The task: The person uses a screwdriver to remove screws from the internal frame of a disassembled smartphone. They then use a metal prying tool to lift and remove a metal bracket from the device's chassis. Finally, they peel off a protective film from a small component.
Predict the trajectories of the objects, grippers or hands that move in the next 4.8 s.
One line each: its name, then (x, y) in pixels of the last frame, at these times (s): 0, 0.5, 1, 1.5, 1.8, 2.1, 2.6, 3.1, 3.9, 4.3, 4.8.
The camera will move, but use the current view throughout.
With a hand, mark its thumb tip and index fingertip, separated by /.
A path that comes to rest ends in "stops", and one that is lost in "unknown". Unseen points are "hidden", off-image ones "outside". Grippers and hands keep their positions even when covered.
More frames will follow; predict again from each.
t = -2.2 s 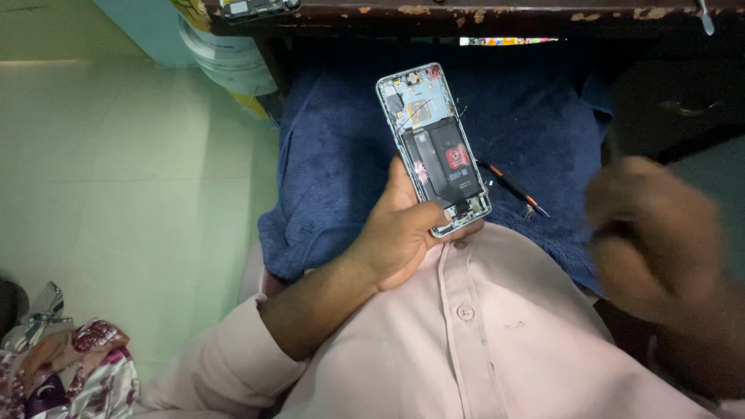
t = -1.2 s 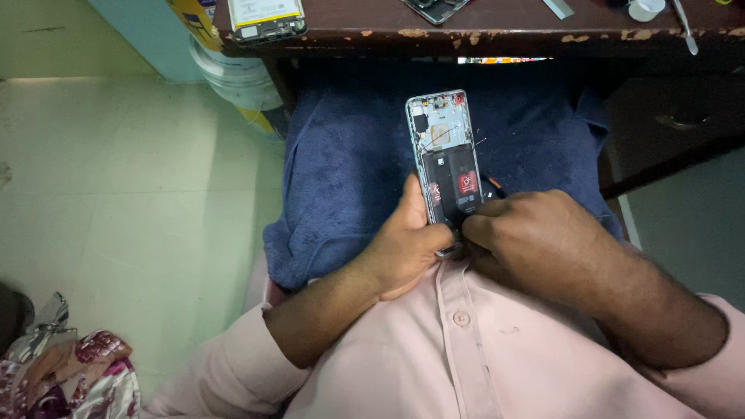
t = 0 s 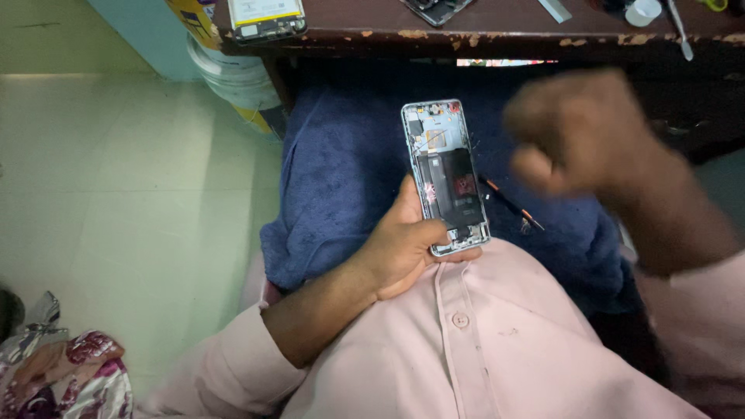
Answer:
small blue screwdriver: hidden hidden hidden (577, 170) (553, 176) (536, 181) hidden hidden (550, 196) stops
black flex ribbon cable: (441, 192) (442, 192) (442, 192) (446, 191) (448, 192) (446, 193) (440, 192) (455, 195) (466, 217) (470, 206) (488, 180)
left hand: (447, 234)/(446, 164) (445, 233)/(452, 165) (447, 224)/(452, 175) (446, 209)/(462, 176) (441, 213)/(465, 169) (432, 210)/(459, 169) (423, 208)/(448, 167) (437, 221)/(459, 167) (426, 200)/(451, 168) (428, 185)/(450, 168) (429, 183)/(453, 169)
right hand: (516, 151)/(534, 136) (491, 93)/(501, 84) (527, 49)/(522, 39) (552, 173)/(545, 141) (547, 191)/(535, 149) (528, 195)/(528, 155) (493, 226)/(481, 189) (474, 241)/(480, 172) (476, 255)/(463, 235) (467, 245)/(464, 236) (479, 229)/(477, 228)

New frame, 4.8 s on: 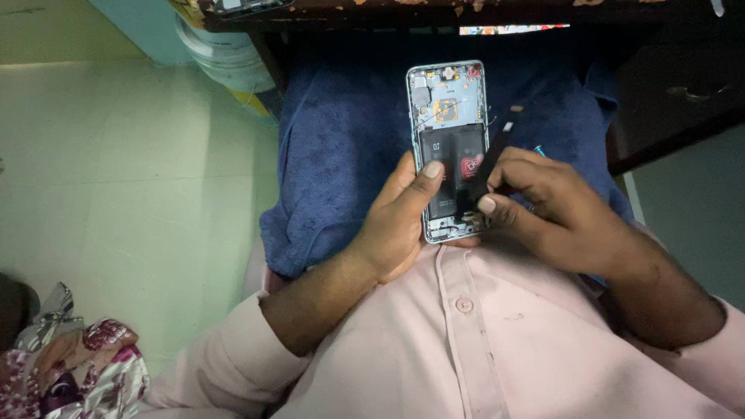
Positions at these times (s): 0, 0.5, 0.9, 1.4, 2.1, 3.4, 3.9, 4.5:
opened smartphone chassis with black battery: (451, 151) (455, 149) (450, 141) (449, 141) (432, 134) (437, 128) (435, 126) (433, 122)
black flex ribbon cable: (494, 156) outside hidden hidden hidden hidden hidden hidden
left hand: (431, 161)/(456, 146) (430, 151)/(463, 138) (398, 147)/(479, 150) (399, 149)/(473, 143) (391, 154)/(436, 129) (404, 162)/(450, 135) (438, 177)/(450, 131) (436, 172)/(448, 129)
right hand: (484, 208)/(482, 207) (553, 58)/(553, 56) (482, 15)/(481, 7) (538, 3)/outside (484, 216)/(490, 200) (478, 221)/(481, 220) (471, 220)/(477, 210) (474, 220)/(475, 211)

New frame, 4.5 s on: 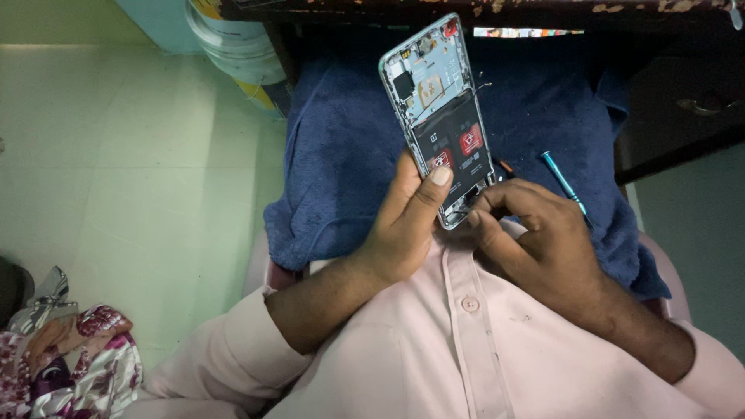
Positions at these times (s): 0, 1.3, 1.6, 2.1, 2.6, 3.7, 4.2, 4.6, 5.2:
opened smartphone chassis with black battery: (439, 125) (442, 123) (403, 109) outside outside outside outside outside outside
black and orange screwdriver: (508, 170) (508, 170) (508, 170) (508, 170) (515, 170) (627, 99) hidden hidden hidden
small thin antenna connector strip: hidden hidden hidden (387, 154) (395, 156) (461, 173) (435, 185) (410, 195) (472, 200)
left hand: (440, 174)/(453, 132) (440, 175)/(455, 135) (392, 139)/(413, 108) outside outside outside outside outside (299, 107)/outside
right hand: (475, 223)/(476, 214) (477, 224)/(476, 216) (518, 186)/(521, 179) (525, 178)/(538, 167) (508, 186)/(524, 171) (609, 105)/(608, 109) (620, 252)/(659, 214) (563, 247)/(599, 253) (488, 220)/(521, 157)

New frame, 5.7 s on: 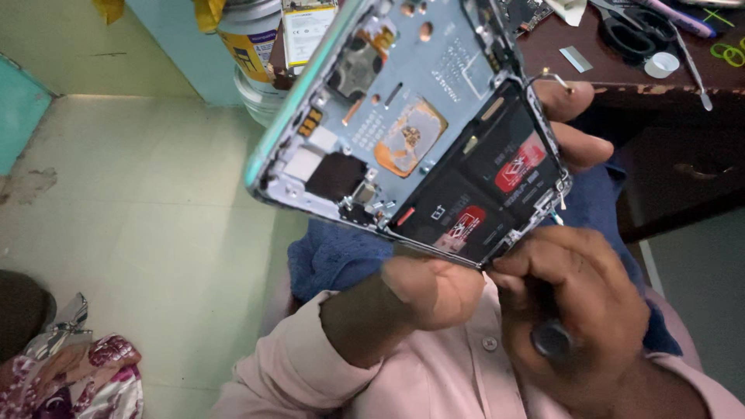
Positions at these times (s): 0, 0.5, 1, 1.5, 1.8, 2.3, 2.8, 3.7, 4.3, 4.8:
opened smartphone chassis with black battery: (436, 145) (458, 96) (492, 100) (509, 102) (511, 106) (525, 114) (541, 138) (553, 170) (552, 154) (547, 143)
black and orange screwdriver: (549, 333) (646, 318) (628, 313) (589, 272) (576, 259) (571, 252) (566, 264) (570, 271) (573, 276) (588, 280)
small thin antenna connector strip: (438, 262) (414, 256) (401, 241) (431, 260) (428, 254) (438, 242) (438, 234) hidden hidden hidden
left hand: (371, 272)/(556, 110) (328, 96)/(512, 58) (356, 97)/(550, 77) (370, 95)/(564, 92) (368, 93)/(562, 88) (399, 74)/(576, 86) (453, 88)/(579, 119) (485, 102)/(597, 148) (489, 121)/(580, 136) (475, 120)/(572, 141)
right hand: (501, 264)/(508, 253) (586, 297)/(585, 271) (602, 306)/(602, 302) (591, 273)/(610, 250) (579, 265)/(593, 248) (580, 256)/(602, 237) (577, 280)/(625, 256) (613, 271)/(608, 248) (514, 275)/(521, 258) (528, 266)/(534, 246)

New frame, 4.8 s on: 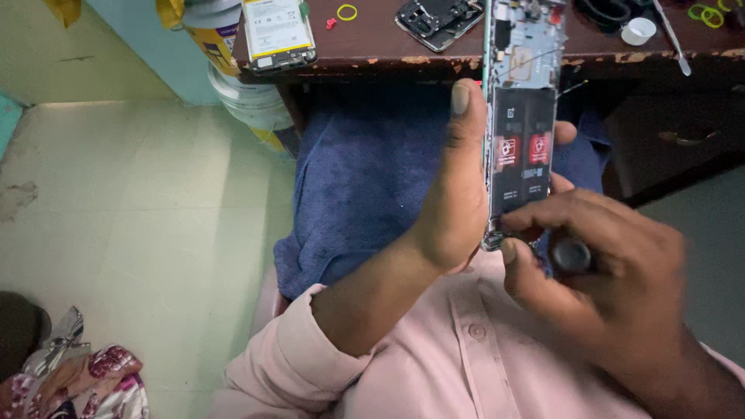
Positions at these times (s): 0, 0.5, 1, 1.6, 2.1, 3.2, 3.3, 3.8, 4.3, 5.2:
opened smartphone chassis with black battery: (524, 119) (515, 112) (497, 108) (498, 104) (482, 100) (499, 113) (502, 112) (488, 105) (495, 92) (515, 103)
black and orange screwdriver: (569, 255) (561, 274) (560, 267) (554, 269) (533, 281) (556, 264) (560, 260) (581, 267) (603, 274) (579, 263)
small thin antenna connector strip: hidden hidden hidden hidden hidden hidden hidden (480, 221) (469, 235) (467, 230)
left hand: (449, 99)/(551, 115) (451, 106)/(522, 92) (426, 99)/(499, 76) (445, 123)/(493, 79) (436, 138)/(474, 81) (452, 102)/(506, 90) (452, 105)/(520, 99) (411, 90)/(517, 94) (370, 84)/(540, 78) (390, 77)/(555, 89)
right hand: (510, 245)/(515, 224) (497, 243)/(507, 223) (493, 231)/(503, 208) (494, 238)/(499, 214) (476, 238)/(498, 219) (496, 225)/(508, 216) (499, 222)/(510, 216) (622, 206)/(615, 195) (581, 274)/(571, 246) (587, 282)/(589, 257)

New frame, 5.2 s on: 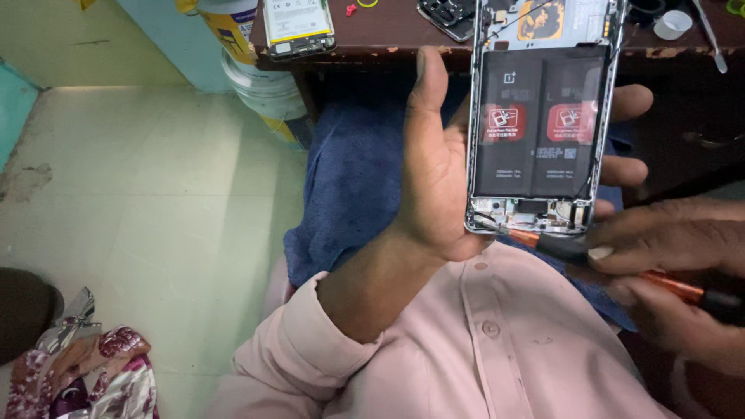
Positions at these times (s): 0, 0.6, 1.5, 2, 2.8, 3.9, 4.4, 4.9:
opened smartphone chassis with black battery: (541, 91) (552, 105) (541, 105) (533, 102) (501, 85) (479, 88) (568, 139) (586, 159)
black and orange screwdriver: (594, 260) (584, 247) (564, 229) (558, 226) (681, 144) (619, 172) (728, 293) (698, 232)
small thin antenna connector strip: (485, 219) (489, 227) (458, 229) (450, 222) (465, 225) (534, 215) (607, 231) (623, 184)
left hand: (415, 61)/(583, 77) (438, 63)/(585, 81) (469, 68)/(572, 87) (462, 74)/(561, 90) (428, 66)/(535, 70) (409, 104)/(526, 78) (576, 144)/(573, 85) (601, 185)/(605, 182)
right hand: (602, 278)/(605, 253) (595, 277)/(590, 236) (590, 248)/(584, 221) (585, 243)/(583, 220) (671, 202)/(657, 170) (542, 226)/(557, 212) (587, 253)/(620, 248) (609, 197)/(632, 191)

